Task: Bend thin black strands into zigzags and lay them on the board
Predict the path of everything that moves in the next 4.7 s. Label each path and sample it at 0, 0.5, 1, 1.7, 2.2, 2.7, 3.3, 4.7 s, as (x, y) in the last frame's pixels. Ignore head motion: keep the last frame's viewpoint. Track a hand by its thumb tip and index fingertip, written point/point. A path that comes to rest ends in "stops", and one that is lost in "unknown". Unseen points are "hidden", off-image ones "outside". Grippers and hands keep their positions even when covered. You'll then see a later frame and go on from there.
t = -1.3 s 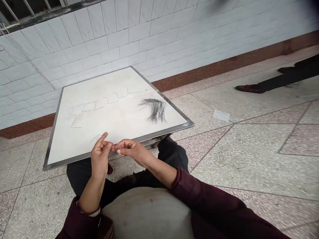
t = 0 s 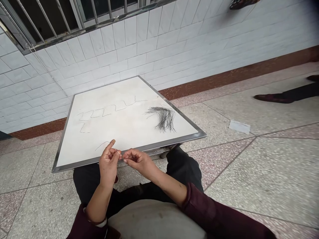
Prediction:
thin black strand: (121, 157) (122, 157) (123, 154) (122, 151) (122, 151) (122, 150) (123, 151) (124, 153)
left hand: (120, 150)/(114, 140) (121, 151)/(117, 140) (125, 153)/(123, 142) (124, 151)/(122, 144) (125, 152)/(123, 145) (124, 152)/(121, 144) (126, 152)/(123, 143) (132, 157)/(125, 146)
right hand: (123, 160)/(124, 159) (124, 160)/(123, 160) (128, 162)/(125, 164) (129, 160)/(125, 158) (131, 157)/(127, 160) (131, 156)/(127, 153) (133, 150)/(132, 150) (144, 151)/(138, 150)

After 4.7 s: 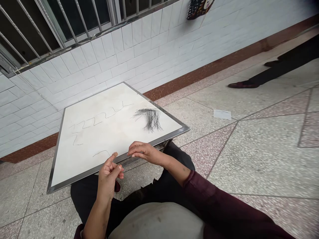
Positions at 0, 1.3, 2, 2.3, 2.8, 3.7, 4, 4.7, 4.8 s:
left hand: (122, 163)/(116, 153) (123, 165)/(117, 153) (116, 160)/(109, 151) (121, 160)/(112, 150) (122, 161)/(116, 151) (105, 157)/(103, 149) (103, 159)/(97, 148) (114, 161)/(115, 151) (112, 161)/(116, 153)
right hand: (132, 155)/(128, 155) (132, 158)/(128, 159) (131, 154)/(128, 154) (120, 159)/(120, 163) (121, 159)/(120, 162) (123, 160)/(124, 160) (125, 161)/(125, 162) stops

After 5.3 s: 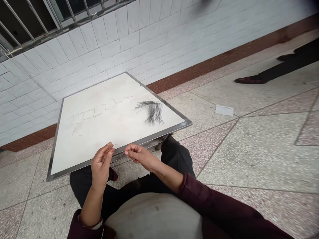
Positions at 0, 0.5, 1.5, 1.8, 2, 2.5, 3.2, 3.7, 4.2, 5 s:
thin black strand: (120, 151) (119, 149) (118, 152) (118, 152) (117, 152) (109, 150) (93, 137) (91, 137) (94, 137) (88, 130)
left hand: (111, 152)/(110, 144) (112, 150)/(110, 142) (106, 149)/(108, 142) (105, 149)/(108, 142) (105, 148)/(106, 141) (94, 147)/(96, 141) (85, 131)/(88, 129) (88, 131)/(89, 126) (96, 132)/(93, 126) (84, 127)/(83, 122)
right hand: (124, 152)/(126, 153) (124, 151)/(126, 152) (127, 148)/(123, 153) (126, 150)/(123, 153) (124, 151)/(122, 154) (119, 151)/(119, 152) (121, 157)/(122, 159) (105, 138)/(101, 138) (101, 139)/(98, 136) (96, 135)/(94, 132)

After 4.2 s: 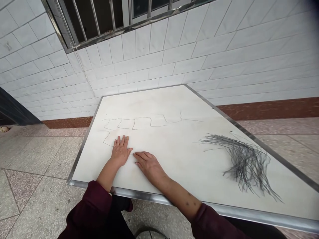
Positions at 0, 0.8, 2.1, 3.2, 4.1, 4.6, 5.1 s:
thin black strand: (127, 153) (121, 141) (123, 141) (133, 143) (130, 145) (128, 146) (124, 139)
left hand: (131, 148)/(128, 137) (119, 136)/(118, 129) (113, 135)/(116, 128) (123, 138)/(125, 130) (124, 138)/(125, 129) (121, 138)/(124, 129) (111, 134)/(112, 127)
right hand: (136, 161)/(133, 154) (130, 151)/(128, 146) (130, 143)/(126, 140) (131, 137)/(129, 139) (130, 140)/(128, 141) (130, 139)/(128, 140) (125, 134)/(124, 135)

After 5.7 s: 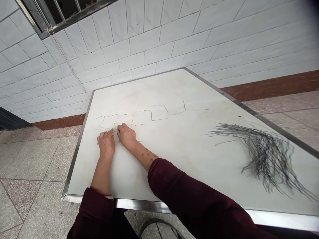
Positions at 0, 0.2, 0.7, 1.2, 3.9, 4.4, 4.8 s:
left hand: (111, 136)/(113, 130) (111, 136)/(113, 129) (120, 137)/(119, 127) (117, 136)/(116, 126) unknown
right hand: (119, 132)/(118, 132) (121, 127)/(119, 129) (127, 140)/(125, 140) (124, 144)/(122, 145) (160, 198)/(154, 197) (253, 141)/(242, 139) (232, 136)/(226, 139)

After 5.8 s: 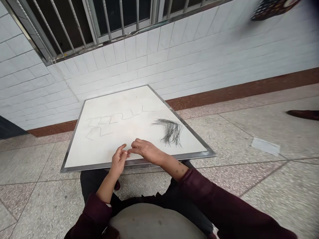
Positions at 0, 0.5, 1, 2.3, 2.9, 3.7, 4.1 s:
thin black strand: (129, 150) (123, 161) (122, 162) (122, 161) (125, 163) (123, 161) (121, 161)
left hand: (126, 151)/(126, 145) (123, 160)/(121, 152) (118, 166)/(119, 154) (117, 165)/(117, 154) (124, 163)/(125, 153) (120, 161)/(119, 148) (116, 160)/(116, 147)
right hand: (133, 151)/(128, 153) (125, 160)/(123, 161) (128, 158)/(128, 161) (128, 158)/(126, 160) (127, 162)/(126, 158) (126, 162)/(125, 161) (124, 165)/(122, 163)

